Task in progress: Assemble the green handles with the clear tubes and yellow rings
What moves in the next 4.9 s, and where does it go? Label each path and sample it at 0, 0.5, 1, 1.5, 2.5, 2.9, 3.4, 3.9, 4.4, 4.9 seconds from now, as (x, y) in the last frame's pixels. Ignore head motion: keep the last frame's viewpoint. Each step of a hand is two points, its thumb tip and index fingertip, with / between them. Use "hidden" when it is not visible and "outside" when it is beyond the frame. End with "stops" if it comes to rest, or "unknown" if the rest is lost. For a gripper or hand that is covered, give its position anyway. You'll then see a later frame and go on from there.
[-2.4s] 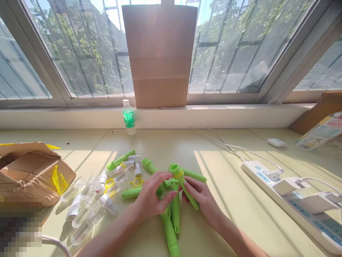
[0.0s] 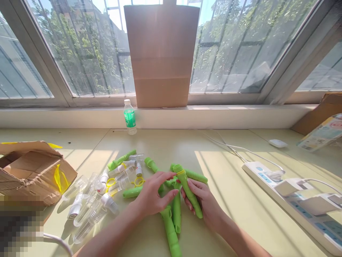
green handle with yellow ring: (189, 191) (189, 191) (189, 192) (188, 192) (193, 196) (194, 197) (195, 201) (195, 202) (198, 202) (200, 205)
right hand: (186, 179)/(183, 192) (186, 179)/(183, 193) (186, 179)/(184, 194) (186, 180)/(184, 194) (189, 177)/(185, 197) (189, 180)/(186, 199) (193, 183)/(188, 205) (194, 185)/(189, 203) (197, 186)/(194, 205) (198, 188)/(194, 205)

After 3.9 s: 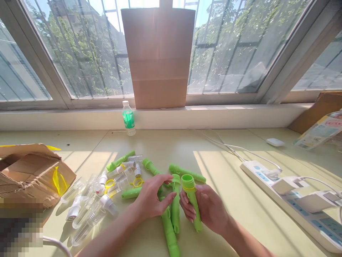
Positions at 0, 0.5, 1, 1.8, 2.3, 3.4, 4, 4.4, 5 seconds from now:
green handle with yellow ring: (193, 201) (196, 201) (197, 204) (200, 207) (197, 209) stops
right hand: (192, 185)/(186, 203) (194, 186)/(192, 204) (195, 188)/(192, 205) (196, 179)/(186, 186) (189, 186)/(182, 196) (191, 186)/(185, 199) (191, 188)/(183, 195) (192, 191)/(183, 195) (191, 190)/(186, 197)

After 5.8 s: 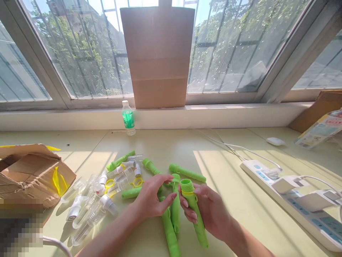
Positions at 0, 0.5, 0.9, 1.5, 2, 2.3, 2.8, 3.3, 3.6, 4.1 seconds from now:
right hand: (192, 190)/(185, 195) (195, 195)/(190, 199) (191, 197)/(182, 194) (191, 191)/(185, 195) (187, 193)/(177, 195) (189, 193)/(183, 194) (193, 197)/(186, 199) (190, 198)/(187, 199) (190, 198)/(178, 191) (194, 207)/(180, 197)

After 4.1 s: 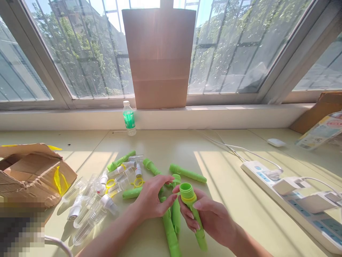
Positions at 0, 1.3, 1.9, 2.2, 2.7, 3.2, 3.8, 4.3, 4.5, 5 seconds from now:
green handle with yellow ring: (195, 215) (196, 208) (192, 208) stops
left hand: (175, 197)/(176, 182) (176, 197)/(177, 184) (167, 185)/(174, 186) (161, 176)/(160, 179) (159, 174)/(153, 169) (159, 174)/(152, 167) (159, 174)/(154, 171) (158, 174)/(153, 172) stops
right hand: (195, 208)/(181, 198) (185, 182)/(181, 187) (183, 186)/(182, 187) (182, 186)/(179, 183) (183, 186)/(179, 184) stops

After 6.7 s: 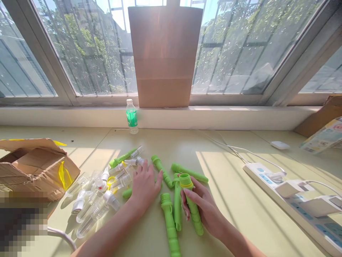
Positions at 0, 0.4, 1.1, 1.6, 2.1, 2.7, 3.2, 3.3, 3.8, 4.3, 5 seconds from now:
small white light module with clear tip: (141, 161) (142, 160) (146, 160) (146, 160) (146, 162) (148, 159) (155, 161) (156, 160) (164, 164) (173, 169) (175, 172)
left hand: (160, 172)/(154, 169) (159, 172)/(154, 169) (160, 172)/(155, 168) (159, 172)/(154, 169) (159, 172)/(155, 168) (159, 171)/(157, 166) (153, 172)/(163, 167) (153, 172)/(164, 168) (162, 177)/(171, 174) (166, 185)/(177, 182) (169, 189)/(178, 180)
right hand: (183, 190)/(179, 183) (183, 189)/(179, 184) (183, 189)/(178, 180) (184, 189)/(178, 181) (183, 189)/(178, 180) (184, 189)/(179, 182) (184, 189)/(178, 180) (183, 189)/(178, 179) (178, 195)/(173, 192) (179, 196)/(171, 184) (178, 198)/(170, 186)

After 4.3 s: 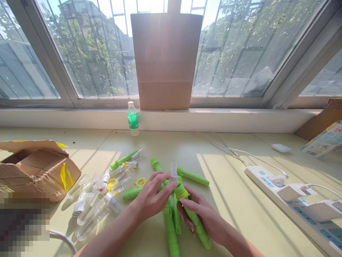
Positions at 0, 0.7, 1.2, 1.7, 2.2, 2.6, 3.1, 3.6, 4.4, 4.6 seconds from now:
green handle with yellow ring: (192, 213) (193, 213) (194, 213) (194, 213) (195, 215) (195, 215) (192, 214) (191, 211) (191, 204) (191, 204)
small white light module with clear tip: (174, 171) (176, 174) (172, 178) (171, 179) (173, 181) (172, 179) (169, 181) (170, 178) (177, 171) (177, 171)
left hand: (167, 187)/(178, 185) (170, 192)/(179, 182) (171, 187)/(175, 180) (173, 189)/(168, 168) (171, 190)/(173, 175) (172, 183)/(169, 172) (171, 178)/(165, 172) (164, 179)/(166, 169) (161, 174)/(156, 167) (160, 173)/(154, 166)
right hand: (180, 199)/(172, 187) (179, 201)/(171, 188) (180, 200)/(171, 188) (180, 202)/(171, 190) (178, 202)/(173, 194) (177, 206)/(178, 195) (175, 204)/(171, 189) (178, 197)/(170, 185) (182, 192)/(177, 179) (182, 192)/(177, 179)

